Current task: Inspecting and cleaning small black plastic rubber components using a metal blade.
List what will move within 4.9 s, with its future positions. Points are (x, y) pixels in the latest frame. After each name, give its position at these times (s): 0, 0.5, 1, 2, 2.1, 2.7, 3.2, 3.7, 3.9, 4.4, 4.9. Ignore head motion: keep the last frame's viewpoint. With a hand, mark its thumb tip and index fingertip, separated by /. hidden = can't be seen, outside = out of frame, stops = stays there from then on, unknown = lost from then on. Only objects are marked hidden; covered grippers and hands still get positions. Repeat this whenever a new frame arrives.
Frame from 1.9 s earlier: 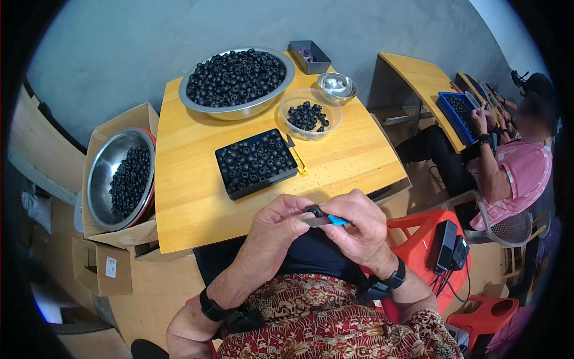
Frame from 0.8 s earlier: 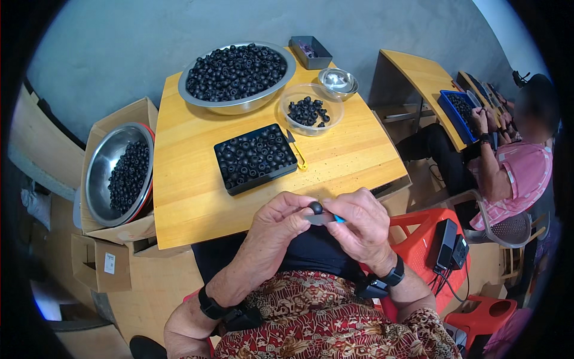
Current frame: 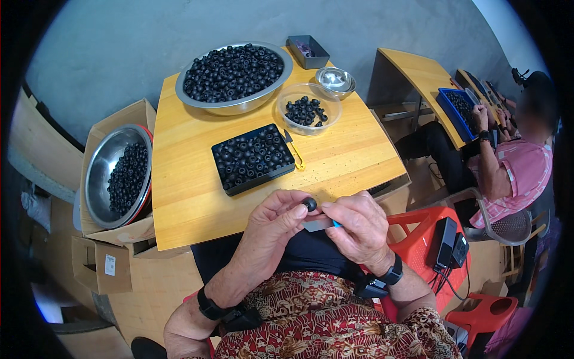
metal blade with blue handle: (329, 223) (328, 218) (325, 220) (322, 219) (321, 220) (330, 216) (328, 218) (326, 214) (332, 210) (327, 213) (319, 216)
left hand: (302, 210)/(305, 199) (309, 216)/(311, 200) (310, 218)/(307, 199) (309, 216)/(310, 201) (309, 216)/(311, 200) (307, 218)/(307, 201) (310, 219)/(309, 203) (304, 214)/(307, 202) stops
right hand: (329, 223)/(328, 206) (326, 221)/(325, 203) (324, 222)/(320, 203) (324, 221)/(320, 205) (324, 221)/(321, 205) (322, 221)/(323, 200) (324, 222)/(320, 205) (320, 222)/(319, 202) (323, 217)/(323, 198) (321, 219)/(318, 201) (322, 219)/(317, 204)

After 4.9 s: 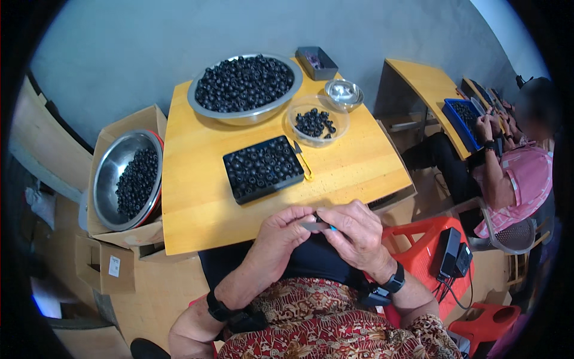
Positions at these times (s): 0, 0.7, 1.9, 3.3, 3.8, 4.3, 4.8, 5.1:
metal blade with blue handle: (326, 226) (324, 236) (329, 222) (327, 223) (333, 228) (338, 215) (339, 112) (351, 149)
left hand: (310, 222)/(314, 211) (312, 220)/(316, 211) (308, 220)/(316, 212) (310, 222)/(320, 213) (310, 221)/(318, 211) (311, 216)/(320, 211) (389, 318)/(401, 302) (451, 356)/outside
right hand: (329, 228)/(325, 214) (330, 233)/(328, 221) (332, 229)/(333, 206) (334, 229)/(332, 206) (327, 232)/(333, 210) (330, 216)/(335, 203) (331, 118)/(333, 110) (344, 154)/(344, 149)

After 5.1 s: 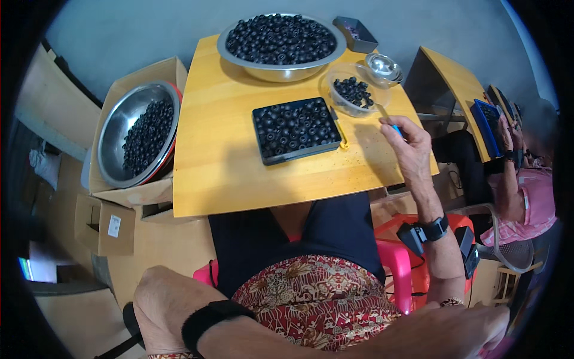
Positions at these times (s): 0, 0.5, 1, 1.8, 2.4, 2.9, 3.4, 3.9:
metal blade with blue handle: (392, 125) (400, 132) (401, 130) (392, 135) (393, 134) (392, 134) (393, 134) (395, 192)
small black rubber cap: hidden hidden hidden hidden hidden (287, 129) (300, 121) (358, 185)
left hand: (483, 354)/outside (483, 350)/(473, 354) (498, 337)/(494, 330) (273, 117)/(277, 114) (273, 117)/(279, 111) (281, 133)/(287, 121) (298, 129)/(299, 116) (353, 189)/(356, 176)
right hand: (385, 128)/(384, 123) (393, 136)/(388, 133) (398, 137)/(392, 134) (390, 141)/(384, 140) (391, 140)/(384, 140) (390, 140)/(384, 138) (392, 141)/(385, 142) (381, 198)/(384, 182)

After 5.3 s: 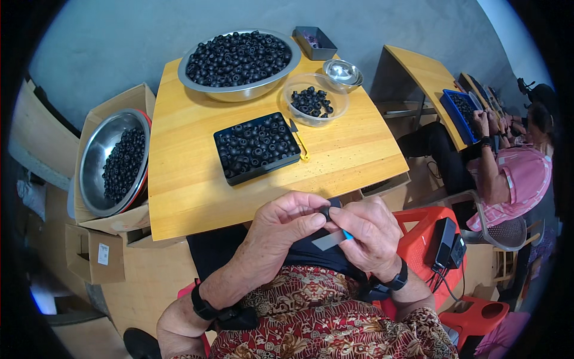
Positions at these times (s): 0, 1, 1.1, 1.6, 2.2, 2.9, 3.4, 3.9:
metal blade with blue handle: (341, 236) (332, 231) (332, 229) (330, 218) (329, 217) (355, 213) (332, 227) (343, 224)
left hand: (322, 217)/(327, 204) (316, 214)/(319, 201) (316, 214)/(319, 201) (315, 217)/(317, 207) (312, 219)/(317, 208) (310, 213)/(314, 206) (317, 211)/(318, 209) (312, 212)/(320, 201)
right hand: (336, 230)/(334, 211) (335, 235)/(333, 214) (335, 233)/(333, 214) (337, 224)/(337, 207) (335, 221)/(336, 205) (342, 219)/(353, 197) (333, 225)/(332, 206) (338, 223)/(337, 196)

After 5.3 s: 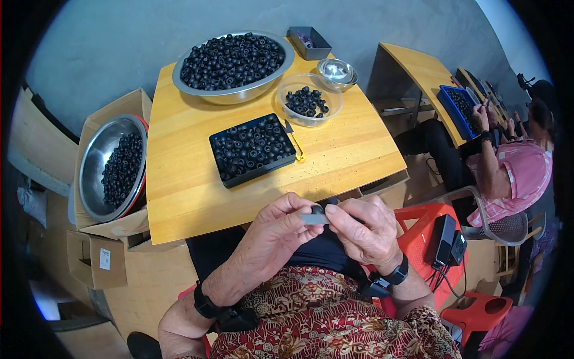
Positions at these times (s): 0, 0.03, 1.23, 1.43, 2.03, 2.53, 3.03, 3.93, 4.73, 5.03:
metal blade with blue handle: (324, 219) (323, 221) (336, 212) (326, 221) (323, 221) (353, 191) (328, 225) (337, 212) (326, 229) (325, 230)
left hand: (302, 213)/(307, 210) (302, 213)/(307, 209) (304, 208)/(309, 211) (302, 212)/(306, 211) (306, 217)/(311, 214) (307, 216)/(315, 208) (311, 214)/(316, 202) (308, 218)/(309, 207) (314, 215)/(320, 203) (312, 215)/(317, 202)
right hand: (335, 224)/(329, 210) (334, 225)/(328, 210) (341, 220)/(343, 205) (334, 226)/(330, 214) (336, 226)/(326, 212) (343, 200)/(347, 180) (322, 227)/(324, 204) (323, 220)/(328, 202) (329, 227)/(324, 209) (330, 229)/(325, 210)

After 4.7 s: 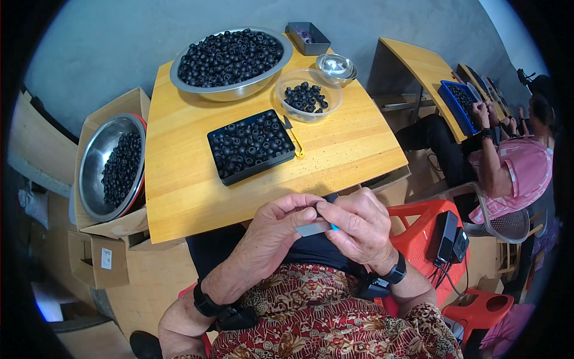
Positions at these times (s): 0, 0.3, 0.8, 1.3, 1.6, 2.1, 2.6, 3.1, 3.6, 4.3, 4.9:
metal blade with blue handle: (326, 227) (324, 228) (326, 221) (329, 227) (335, 207) (323, 211) (325, 213) (351, 195) (328, 224) (331, 217) (327, 217)
left hand: (313, 213)/(319, 200) (311, 213)/(317, 199) (312, 214)/(317, 199) (312, 212)/(318, 200) (307, 213)/(310, 198) (306, 214)/(307, 200) (307, 214)/(304, 205) (309, 215)/(304, 206) (311, 218)/(310, 206) (307, 215)/(308, 201) (303, 216)/(307, 206)
right hand: (329, 224)/(323, 206) (330, 226)/(324, 208) (327, 221)/(325, 200) (329, 227)/(327, 205) (332, 218)/(336, 191) (326, 219)/(327, 195) (326, 218)/(326, 196) (338, 200)/(345, 180) (325, 226)/(325, 204) (334, 217)/(332, 196) (333, 214)/(328, 196)

